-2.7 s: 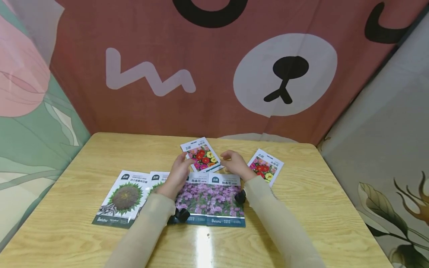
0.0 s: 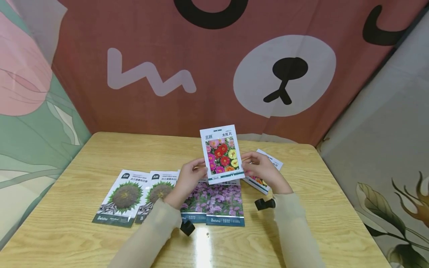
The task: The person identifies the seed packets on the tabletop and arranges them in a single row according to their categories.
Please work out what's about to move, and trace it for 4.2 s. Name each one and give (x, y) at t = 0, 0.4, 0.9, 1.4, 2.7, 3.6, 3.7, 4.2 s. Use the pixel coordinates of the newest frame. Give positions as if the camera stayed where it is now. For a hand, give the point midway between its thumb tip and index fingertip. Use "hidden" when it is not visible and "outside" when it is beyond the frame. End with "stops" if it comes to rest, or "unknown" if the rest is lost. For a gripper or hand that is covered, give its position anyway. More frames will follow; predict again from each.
colorful moss rose seed packet: (222, 154) (237, 165) (250, 177) (255, 190) (257, 201) stops
left hand: (209, 164) (221, 171) (235, 183) (241, 195) (242, 203) stops
right hand: (243, 161) (255, 164) (267, 162) (271, 166) (269, 181) stops

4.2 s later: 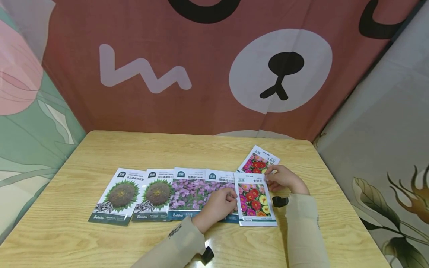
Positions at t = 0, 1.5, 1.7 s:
left hand: (239, 201) (236, 165) unknown
right hand: (267, 177) (278, 157) unknown

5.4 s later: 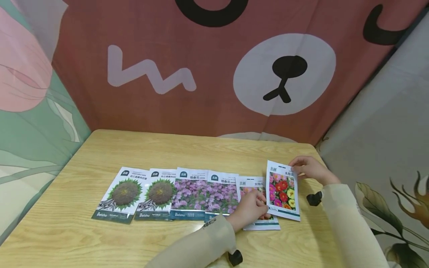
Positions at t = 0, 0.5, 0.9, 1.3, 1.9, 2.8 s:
colorful moss rose seed packet: (283, 190) (286, 198) (285, 201) (285, 203) (285, 203) hidden
left hand: (270, 206) (277, 216) (272, 217) (273, 217) (276, 221) unknown
right hand: (292, 168) (291, 174) (291, 177) (291, 180) (289, 180) unknown

